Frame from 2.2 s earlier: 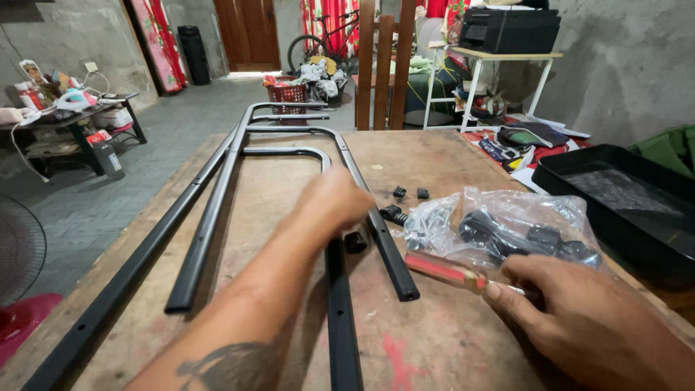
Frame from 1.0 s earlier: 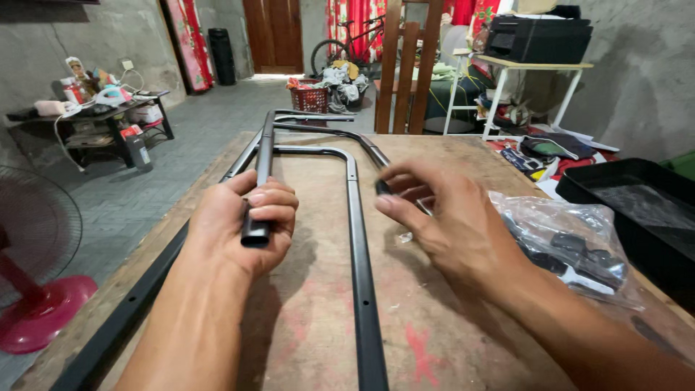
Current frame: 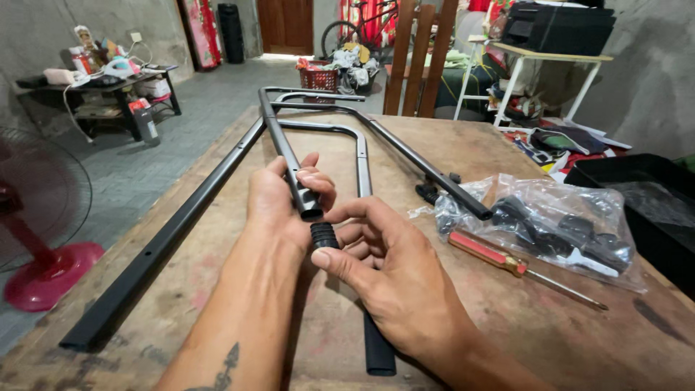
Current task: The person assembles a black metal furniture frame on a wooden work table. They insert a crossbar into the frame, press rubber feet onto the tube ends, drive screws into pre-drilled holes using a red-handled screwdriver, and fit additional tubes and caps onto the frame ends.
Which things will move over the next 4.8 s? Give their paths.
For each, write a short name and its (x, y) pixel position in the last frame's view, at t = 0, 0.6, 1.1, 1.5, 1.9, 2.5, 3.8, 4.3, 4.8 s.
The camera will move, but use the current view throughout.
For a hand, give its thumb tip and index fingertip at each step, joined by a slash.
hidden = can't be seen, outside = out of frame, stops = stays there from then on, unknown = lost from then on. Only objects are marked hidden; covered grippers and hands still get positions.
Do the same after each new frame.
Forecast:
left hand: (290, 154)/(311, 155) (291, 160)/(313, 169) (286, 165)/(311, 170) (288, 163)/(310, 170) (286, 163)/(304, 175) (301, 165)/(310, 175) (308, 171)/(312, 179) (310, 174)/(314, 181) (313, 165)/(322, 169)
right hand: (317, 260)/(324, 227) (320, 259)/(333, 235) (320, 263)/(329, 240) (320, 262)/(330, 244) (322, 258)/(331, 242) (326, 256)/(331, 234) (330, 255)/(337, 254) (325, 256)/(332, 254) (334, 239)/(338, 242)

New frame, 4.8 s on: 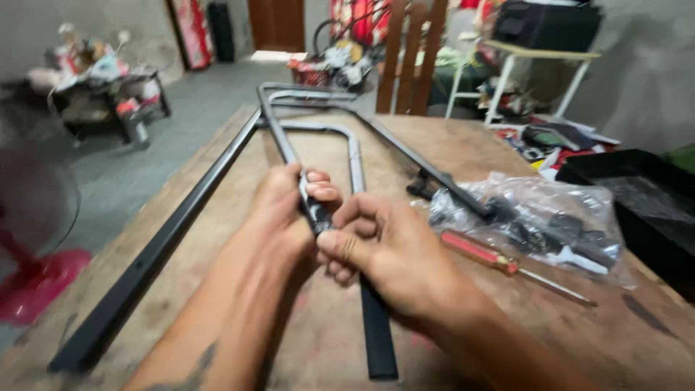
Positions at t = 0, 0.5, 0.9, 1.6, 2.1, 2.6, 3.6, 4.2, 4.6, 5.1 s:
black metal tube frame with curved arms: (279, 138) (281, 126) (280, 129) (293, 135) (289, 127) (274, 40) (265, 7) outside outside outside
short straight black metal tube: (438, 177) (448, 163) (451, 162) (461, 159) (463, 147) (467, 104) (483, 89) (488, 77) (498, 57) (470, 72)
black ribbed end plug: (323, 228) (356, 205) (364, 222) (361, 221) (359, 220) (322, 222) (290, 239) (289, 238) (284, 207) (288, 228)
left hand: (303, 162)/(312, 166) (301, 136)/(313, 149) (292, 148)/(322, 160) (317, 150)/(325, 162) (301, 145)/(322, 160) (264, 78)/(298, 115) (247, 74)/(291, 142) (257, 64)/(284, 140) (252, 21)/(278, 107) (247, 65)/(286, 136)
right hand: (323, 238)/(328, 240) (420, 153)/(379, 169) (431, 168)/(378, 168) (437, 171)/(377, 174) (426, 155)/(361, 161) outside (513, 18)/(474, 84) (520, 13)/(475, 80) outside/(486, 47) (503, 17)/(461, 76)

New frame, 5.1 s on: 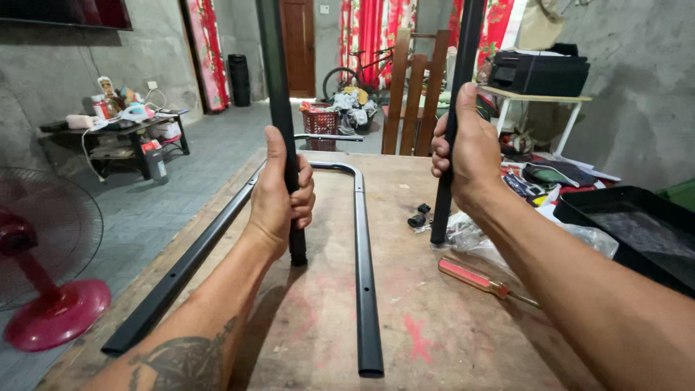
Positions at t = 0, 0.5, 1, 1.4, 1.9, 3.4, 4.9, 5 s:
black metal tube frame with curved arms: (273, 54) (289, 46) (290, 45) (287, 26) (286, 34) (245, 64) (266, 144) (274, 133)
short straight black metal tube: (453, 130) (463, 141) (467, 139) (468, 116) (455, 137) (471, 178) hidden hidden
black ribbed end plug: (299, 262) (300, 256) (301, 257) (301, 235) (309, 246) (333, 237) (361, 167) (370, 146)
left hand: (270, 128)/(298, 182) (285, 83)/(308, 134) (286, 87)/(302, 138) (286, 57)/(299, 113) (287, 82)/(303, 133) (267, 94)/(284, 117) (299, 133)/(310, 135) (305, 117)/(317, 120)
right hand: (478, 86)/(449, 131) (490, 96)/(455, 138) (490, 89)/(457, 140) (496, 57)/(462, 114) (483, 94)/(452, 143) (446, 161)/(446, 167) (384, 157)/(347, 152) (393, 131)/(357, 125)

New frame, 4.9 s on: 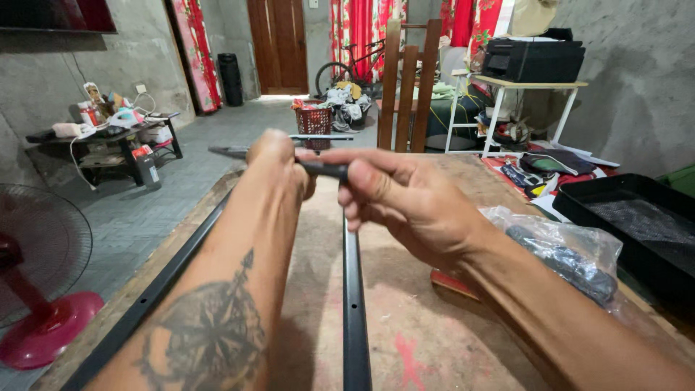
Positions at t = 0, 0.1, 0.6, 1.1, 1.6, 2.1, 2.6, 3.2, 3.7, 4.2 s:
black metal tube frame with curved arms: (241, 153) (249, 140) (245, 116) (232, 168) (218, 194) (211, 191) (206, 188) stops
black ribbed end plug: (344, 173) (353, 149) (443, 30) (424, 98) (344, 117) (343, 104) (330, 79) (349, 81) (362, 74) (355, 74)
red-handled screwdriver: (462, 289) (462, 289) (462, 289) (462, 289) (462, 289) (501, 300) (481, 82) (375, 59) (398, 52) (421, 80)
left hand: (282, 137)/(293, 138) (288, 120)/(299, 122) (301, 59)/(322, 89) (343, 148)/(337, 112) (316, 141)/(314, 142) (317, 131)/(312, 134) (312, 111)/(303, 123) (335, 120)/(318, 125) (366, 87)/(354, 84) (357, 82)/(349, 92)
right hand: (358, 168)/(323, 161) (368, 138)/(332, 131) outside/(397, 25) (432, 74)/(395, 108) (393, 155)/(357, 152) (502, 308)/(502, 296) (489, 117)/(451, 122) (350, 76)/(343, 77) (377, 72)/(363, 73) (439, 84)/(395, 113)

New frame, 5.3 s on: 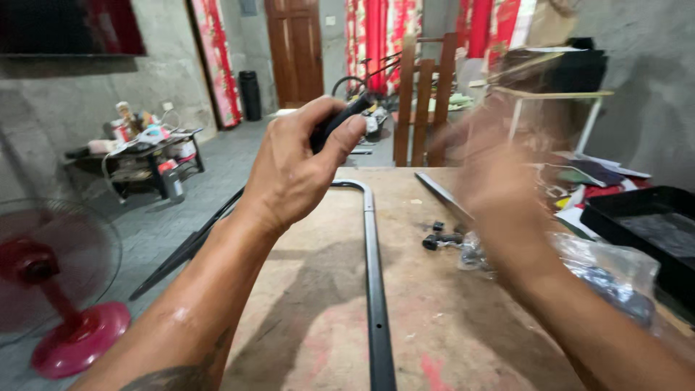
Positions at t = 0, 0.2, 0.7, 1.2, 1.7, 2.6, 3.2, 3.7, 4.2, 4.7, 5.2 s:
black ribbed end plug: (366, 100) (365, 106) (358, 107) (343, 108) (332, 110) (317, 117) (317, 119) (316, 117) (319, 117) (314, 126) (328, 143)
red-handled screwdriver: (500, 81) (480, 102) (464, 104) (446, 107) (370, 139) (359, 137) (400, 121) (429, 80) (399, 100) (364, 124) (491, 86)
left hand: (365, 118)/(354, 123) (363, 125)/(351, 127) (365, 129)/(332, 147) (347, 126)/(331, 142) (338, 124)/(334, 128) (325, 128)/(318, 138) (319, 128)/(311, 139) (327, 130)/(313, 142) (330, 129)/(318, 141) (333, 133)/(319, 144) (345, 149)/(326, 159)
right hand: (404, 123)/(400, 163) (485, 143)/(459, 173) (481, 104)/(450, 133) (432, 134)/(407, 160) (388, 172)/(374, 181) (428, 144)/(412, 169) (417, 178)/(411, 203) (427, 150)/(413, 171) (416, 134)/(402, 160) (389, 145)/(386, 169) (401, 168)/(396, 178)

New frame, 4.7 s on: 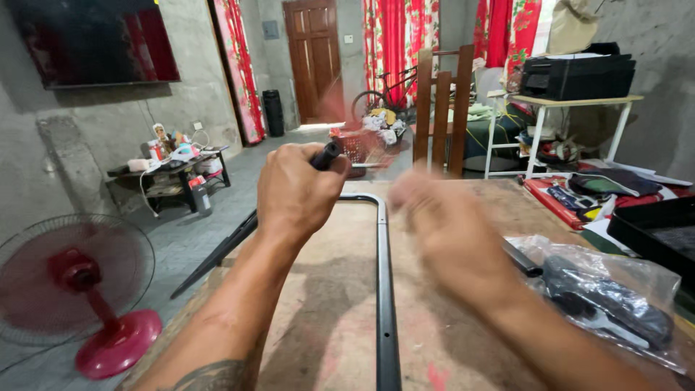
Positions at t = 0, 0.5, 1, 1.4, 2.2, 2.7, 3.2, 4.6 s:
black metal tube frame with curved arms: (244, 229) (250, 239) (220, 263) (293, 236) (420, 206) (456, 217) (441, 223) (434, 186)
short straight black metal tube: (517, 257) (517, 257) (517, 257) (517, 257) (517, 257) (488, 230) (503, 223) outside
black ribbed end plug: (332, 149) (346, 164) (407, 271) hidden hidden hidden hidden hidden
red-handled screwdriver: (375, 155) (493, 119) (463, 247) (475, 267) hidden hidden (523, 340) hidden
left hand: (350, 156)/(337, 166) (361, 170)/(344, 180) (432, 280)/(375, 291) (459, 337)/(415, 330) (558, 381)/(556, 354) outside/(518, 360) (500, 369)/(491, 348) (494, 202)/(482, 214)
right hand: (402, 169)/(400, 191) (414, 190)/(410, 199) (472, 258)/(477, 286) (483, 278)/(494, 304) (533, 323)/(541, 343) (488, 239)/(510, 233) (502, 229)/(521, 228) (636, 275)/(644, 304)

